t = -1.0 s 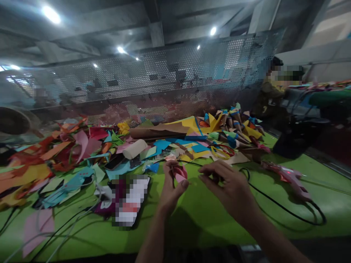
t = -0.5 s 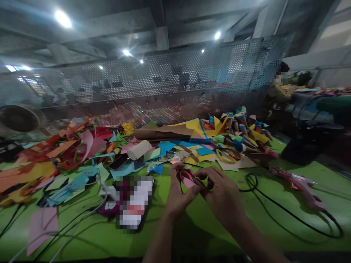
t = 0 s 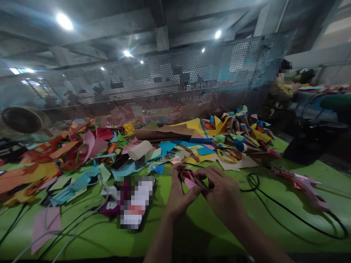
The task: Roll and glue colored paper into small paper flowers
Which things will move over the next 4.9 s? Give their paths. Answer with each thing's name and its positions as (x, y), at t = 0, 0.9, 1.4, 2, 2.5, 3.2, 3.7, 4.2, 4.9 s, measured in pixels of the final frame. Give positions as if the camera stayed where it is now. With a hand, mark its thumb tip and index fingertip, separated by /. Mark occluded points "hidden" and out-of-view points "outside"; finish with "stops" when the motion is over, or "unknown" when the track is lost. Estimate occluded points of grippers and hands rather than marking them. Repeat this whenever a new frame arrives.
left hand: (199, 185)/(185, 168) (202, 187)/(188, 168) (202, 186)/(190, 172) (205, 188)/(191, 172) (204, 187)/(189, 172) (196, 181)/(185, 170) (200, 184)/(185, 170) (202, 186)/(187, 170) (203, 188)/(188, 173)
right hand: (197, 176)/(195, 177) (196, 172)/(195, 175) (195, 172)/(195, 174) (196, 170)/(197, 174) (194, 170)/(193, 169) (195, 174)/(193, 174) (196, 172)/(192, 173) (194, 173)/(194, 176) (196, 174)/(196, 179)

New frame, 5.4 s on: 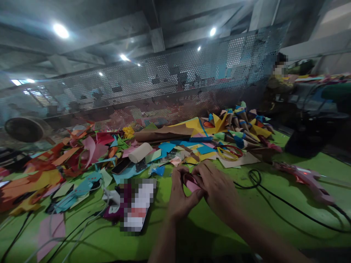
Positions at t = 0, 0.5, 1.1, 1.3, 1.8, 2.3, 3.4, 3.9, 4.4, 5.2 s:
pink rolled paper flower: (190, 182) (190, 182) (190, 182) (190, 182) (190, 182) (190, 182) (188, 180) (184, 176) (180, 170) (191, 161)
left hand: (203, 187)/(189, 173) (203, 187)/(186, 170) (202, 187)/(186, 169) (202, 187)/(187, 169) (202, 187)/(187, 169) (203, 187)/(187, 169) (199, 184)/(186, 168) (187, 179)/(181, 168) (176, 171)/(181, 164) (195, 165)/(192, 157)
right hand: (195, 175)/(197, 179) (195, 174)/(194, 177) (197, 176)/(195, 178) (194, 177)/(192, 175) (193, 175)/(188, 172) (191, 175)/(188, 174) (189, 173)/(186, 174) (196, 166)/(195, 169) (189, 180)/(182, 167) (205, 154)/(201, 154)

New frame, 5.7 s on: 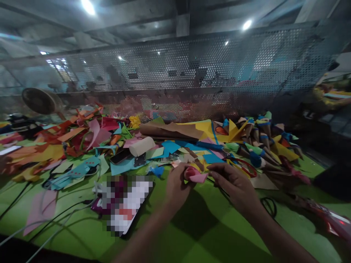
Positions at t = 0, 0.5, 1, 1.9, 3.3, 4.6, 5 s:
pink rolled paper flower: (195, 175) (202, 179) (199, 180) (193, 175) (197, 182) (199, 185) (203, 188)
left hand: (193, 179)/(192, 172) (198, 185)/(197, 173) (199, 184)/(197, 176) (198, 180)/(194, 173) (200, 187)/(196, 181) (203, 190)/(200, 182) (202, 191)/(202, 182)
right hand: (212, 172)/(208, 169) (204, 186)/(200, 176) (215, 177)/(207, 170) (214, 173)/(218, 175) (208, 182)/(200, 177) (211, 175)/(205, 173) (207, 182)/(203, 179)

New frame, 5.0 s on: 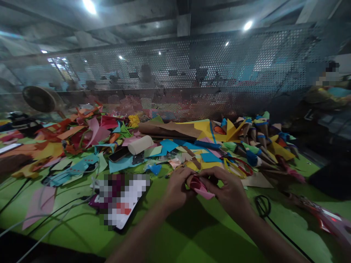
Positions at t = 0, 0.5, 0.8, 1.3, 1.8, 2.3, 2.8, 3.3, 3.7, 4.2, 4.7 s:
right hand: (203, 178)/(199, 176) (204, 178)/(199, 176) (204, 178)/(200, 176) (203, 178)/(200, 178) (203, 177)/(202, 180) (204, 179)/(203, 182) (203, 176)/(201, 173) (203, 176)/(201, 179) (202, 180)/(199, 177) (205, 175)/(203, 174) (203, 178)/(201, 177)

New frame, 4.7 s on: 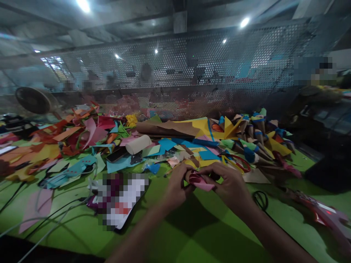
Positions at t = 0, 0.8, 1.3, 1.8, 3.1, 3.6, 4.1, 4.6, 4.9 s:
left hand: (196, 183)/(195, 173) (199, 180)/(196, 175) (195, 177)/(195, 176) (192, 172)/(194, 176) (201, 191)/(195, 174) (200, 191)/(198, 171) (204, 190)/(199, 173) stops
right hand: (201, 176)/(199, 175) (197, 179)/(197, 175) (197, 180)/(192, 177) (198, 177)/(192, 175) (198, 176)/(200, 175) (201, 174)/(204, 171) (201, 174)/(204, 169) (199, 177)/(197, 171) (202, 179)/(197, 177)

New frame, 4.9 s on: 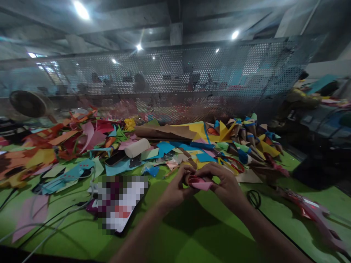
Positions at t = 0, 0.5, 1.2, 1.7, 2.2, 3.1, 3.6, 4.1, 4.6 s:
pink rolled paper flower: (199, 182) (198, 183) (197, 184) (197, 183) (197, 183) (190, 184) (187, 182) stops
pink hot glue gun: (312, 210) (312, 210) (312, 210) (312, 210) (312, 210) (325, 218) (315, 214) (306, 189) (238, 192)
left hand: (204, 190)/(195, 174) (204, 191)/(193, 175) (203, 191)/(193, 177) (203, 190)/(194, 178) (199, 190)/(193, 176) (198, 190)/(193, 178) (196, 189)/(189, 176) stops
right hand: (200, 179)/(196, 178) (204, 180)/(198, 184) (202, 183)/(198, 184) (202, 175)/(200, 180) (204, 172)/(201, 172) (331, 222)/(326, 212) (312, 221)/(336, 229) (291, 206)/(288, 202) (226, 199)/(222, 187)

